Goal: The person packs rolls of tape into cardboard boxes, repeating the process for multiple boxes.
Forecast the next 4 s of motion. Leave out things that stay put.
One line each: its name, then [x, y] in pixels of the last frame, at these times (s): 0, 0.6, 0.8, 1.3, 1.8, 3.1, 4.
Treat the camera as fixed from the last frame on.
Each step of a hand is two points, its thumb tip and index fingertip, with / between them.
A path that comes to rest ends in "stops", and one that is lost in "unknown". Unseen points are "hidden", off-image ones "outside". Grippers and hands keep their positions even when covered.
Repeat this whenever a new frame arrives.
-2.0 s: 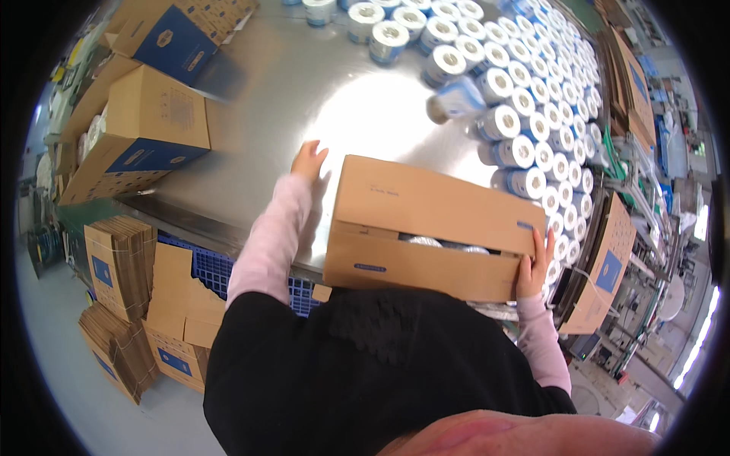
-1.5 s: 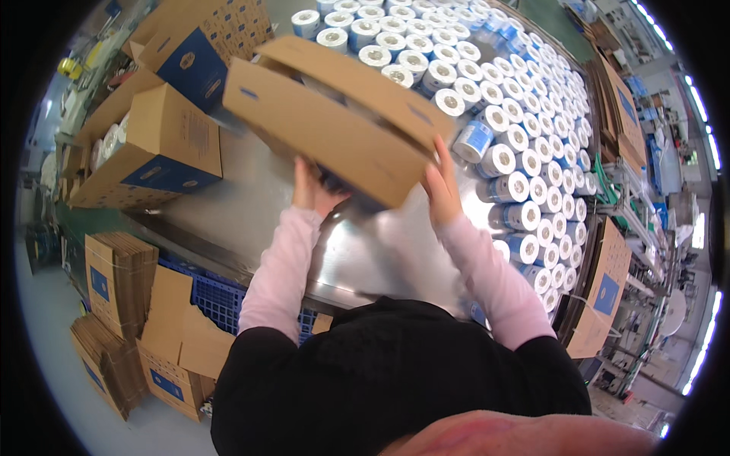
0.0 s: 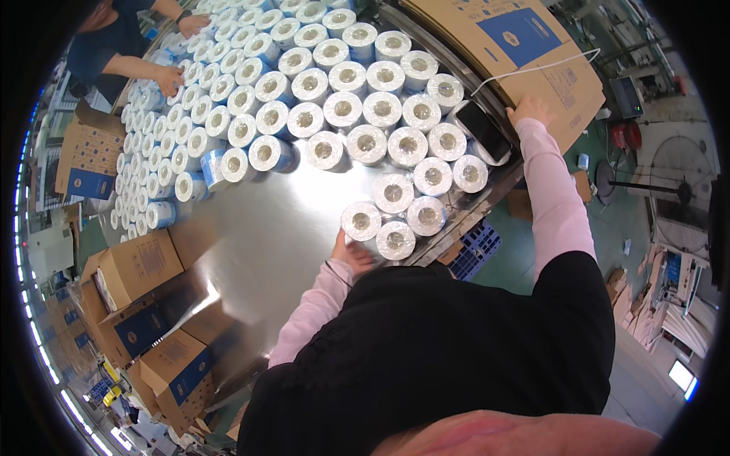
brown cardboard box with blue label: [519, 51] outside [511, 25] [219, 449] [208, 449] [241, 319] [258, 316]
left hand: [339, 223]/[356, 232] [320, 210]/[325, 207] [280, 245]/[292, 236] [116, 326]/[110, 331] [158, 378]/[134, 357] [238, 347]/[244, 335] [190, 332]/[201, 334]
right hand: [515, 112]/[530, 94] [591, 64]/[592, 60] [637, 104]/[630, 75] [277, 389]/[254, 359] [254, 345]/[218, 338] [359, 152]/[351, 132] [322, 214]/[312, 189]

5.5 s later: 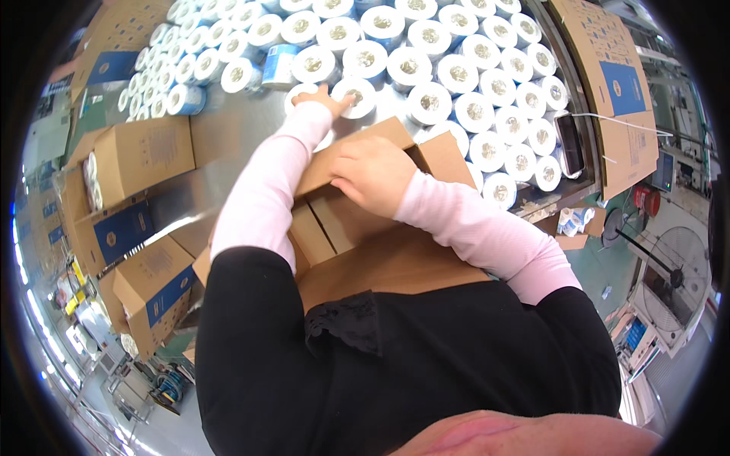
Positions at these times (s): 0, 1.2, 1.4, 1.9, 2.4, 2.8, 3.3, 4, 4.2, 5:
brown cardboard box with blue label: [354, 222] [353, 228] [350, 209] [355, 201] [355, 201] [355, 201] [355, 201] [350, 191] stops
pair of white rolls in blue wrap: [330, 100] [350, 225] [372, 198] [354, 192] stops
pair of white rolls in blue wrap: hidden hidden hidden [331, 72] [313, 77] [219, 244] [288, 240] [284, 223] stops
pair of white rolls in blue wrap: hidden hidden hidden [451, 85] [433, 74] [418, 102] [322, 223] [317, 208] stops
pair of white rolls in blue wrap: hidden hidden hidden hidden hidden hidden [255, 77] [255, 77] [256, 75] [271, 47]
pair of white rolls in blue wrap: hidden hidden hidden hidden hidden hidden hidden [415, 43] [425, 53] [440, 74]
left hand: [352, 101]/[322, 89] [352, 244]/[352, 229] [383, 204]/[382, 186] [357, 80]/[325, 71] [319, 71]/[307, 68] [198, 246]/[203, 217] [295, 241]/[299, 228] [251, 90]/[263, 66] [268, 83]/[288, 65] [255, 60]/[257, 50]
right hand: [350, 167]/[343, 159] [412, 203]/[401, 199] [368, 192]/[341, 181] [396, 127]/[383, 111] [436, 85]/[428, 75] [401, 80]/[379, 89] [324, 232]/[310, 221] [358, 131]/[340, 108] [428, 55]/[417, 33] [434, 68]/[444, 59]

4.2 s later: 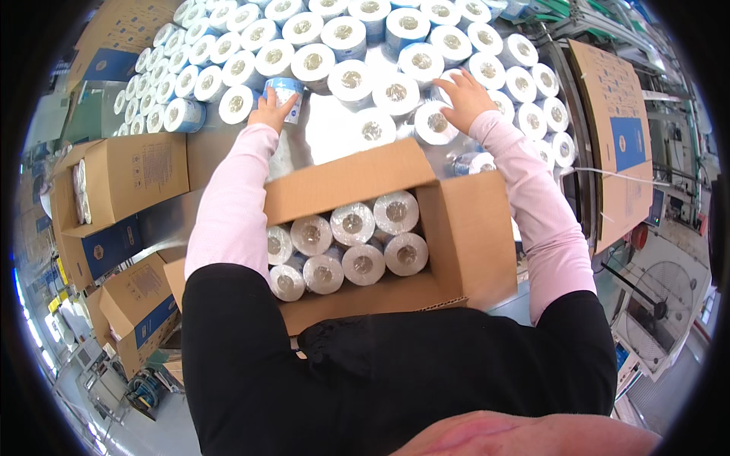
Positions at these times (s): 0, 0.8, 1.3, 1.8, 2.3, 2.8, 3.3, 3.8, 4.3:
brown cardboard box with blue label: [359, 239] [359, 239] [359, 239] [342, 262] [355, 256] stops
pair of white rolls in blue wrap: [260, 103] [283, 82] [250, 308] [275, 308] [275, 308] [275, 308] [275, 308] [275, 308] hidden
pair of white rolls in blue wrap: [445, 106] [454, 125] [294, 295] [305, 280] stops
pair of white rolls in blue wrap: hidden hidden hidden hidden [367, 92] [335, 268] [347, 267] stops
pair of white rolls in blue wrap: hidden hidden hidden hidden [476, 101] [508, 122] [395, 249] stops
pair of white rolls in blue wrap: hidden hidden hidden hidden hidden hidden hidden [346, 133] [295, 130]
pair of white rolls in blue wrap: hidden hidden hidden hidden hidden hidden hidden [494, 156] [482, 142]
left hand: [272, 113]/[294, 95] [263, 92]/[265, 79] [262, 313]/[267, 293] [341, 124]/[343, 109] [373, 93]/[362, 78] [320, 279]/[324, 250] [288, 196]/[299, 176] [360, 152]/[355, 138] [301, 129]/[294, 118]
right hand: [446, 106]/[438, 80] [450, 120]/[458, 108] [301, 314]/[288, 293] [353, 247]/[331, 219] [482, 112]/[462, 102] [527, 109]/[499, 89] [414, 224]/[403, 205] [485, 162]/[487, 143] [476, 150]/[480, 136]

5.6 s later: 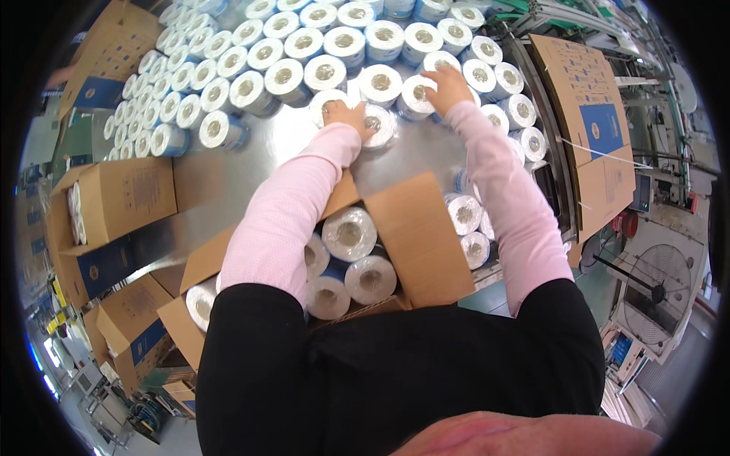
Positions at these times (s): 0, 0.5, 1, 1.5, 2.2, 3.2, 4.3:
brown cardboard box with blue label: [325, 268] [325, 268] [325, 268] [296, 284] [290, 314] [133, 222] [130, 236]
pair of white rolls in blue wrap: [352, 119] [323, 113] [289, 286] [310, 285] hidden hidden hidden
pair of white rolls in blue wrap: [430, 83] [400, 145] [372, 262] [363, 259] hidden hidden hidden
left hand: [370, 131]/[358, 107] [307, 112]/[298, 102] [292, 336]/[298, 309] [196, 349]/[185, 338] [226, 341]/[184, 345] [151, 256]/[153, 252] [377, 166]/[374, 164]
right hand: [426, 89]/[422, 73] [395, 153]/[396, 141] [383, 282]/[352, 277] [420, 189]/[422, 189] [376, 265]/[364, 268] [274, 300]/[263, 292] [569, 174]/[580, 164]

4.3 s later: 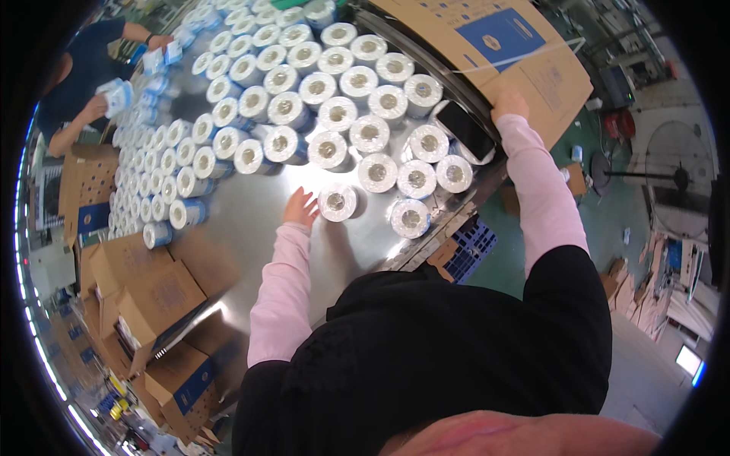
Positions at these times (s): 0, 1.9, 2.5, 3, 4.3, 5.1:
brown cardboard box with blue label: [508, 51] [255, 310] [242, 322] [295, 229] [277, 288] [295, 293]
left hand: [298, 187]/[303, 185] [244, 441]/[186, 395] [186, 364]/[161, 365] [256, 322]/[267, 309] [180, 335]/[177, 318] [266, 185]/[257, 172]
right hand: [498, 104]/[506, 88] [282, 261]/[288, 255] [258, 323]/[201, 297] [329, 205]/[328, 189] [260, 216]/[250, 189] [253, 273]/[251, 270]

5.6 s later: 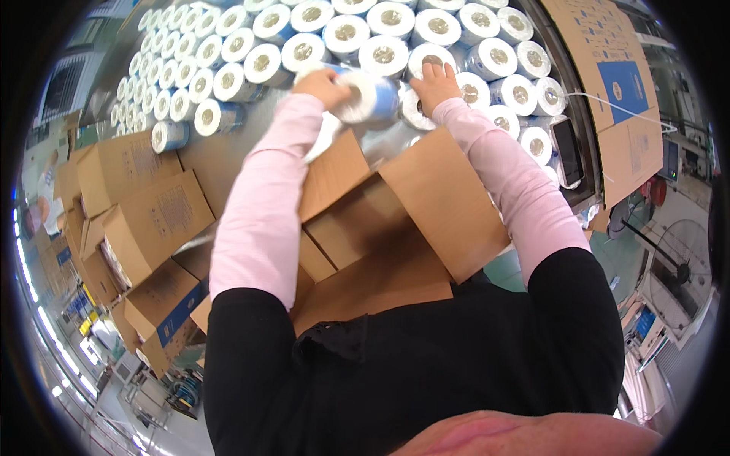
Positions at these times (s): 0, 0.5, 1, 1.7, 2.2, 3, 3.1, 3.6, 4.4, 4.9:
brown cardboard box with blue label: [365, 234] [365, 234] [365, 234] [365, 234] [365, 234] [365, 234] [365, 234] [318, 241] [324, 222] [324, 222]
pair of white rolls in blue wrap: [348, 93] [303, 286] [354, 218] [342, 220] [342, 220] [342, 220] [342, 220] [342, 220] [342, 220] hidden
pair of white rolls in blue wrap: [425, 85] [402, 205] [382, 193] [382, 193] [382, 193] [382, 193] [382, 193] [382, 193] [382, 193] hidden
pair of white rolls in blue wrap: hidden hidden hidden [390, 71] [369, 62] [268, 290] [278, 274] [279, 267] [279, 267] hidden
pair of white rolls in blue wrap: hidden hidden hidden [434, 63] [453, 91] [315, 236] [311, 247] [306, 248] [306, 248] hidden
pair of white rolls in blue wrap: hidden hidden hidden hidden hidden hidden hidden [207, 119] [238, 111] [249, 317]
pair of white rolls in blue wrap: hidden hidden hidden hidden hidden hidden hidden hidden [394, 104] [283, 265]
left hand: [343, 90]/[335, 82] [270, 298]/[265, 270] [370, 232]/[366, 216] [391, 86]/[405, 75] [374, 57]/[369, 43] [269, 301]/[271, 288] [278, 289]/[280, 278] [209, 112]/[203, 115] [218, 127]/[214, 126] [231, 328]/[226, 304]
right hand: [424, 97]/[416, 84] [415, 220]/[381, 199] [422, 151]/[406, 134] [428, 74]/[422, 59] [475, 88]/[474, 82] [318, 266]/[303, 255] [314, 277]/[297, 267] [309, 210]/[292, 202] [388, 114]/[385, 96] [279, 251]/[254, 232]

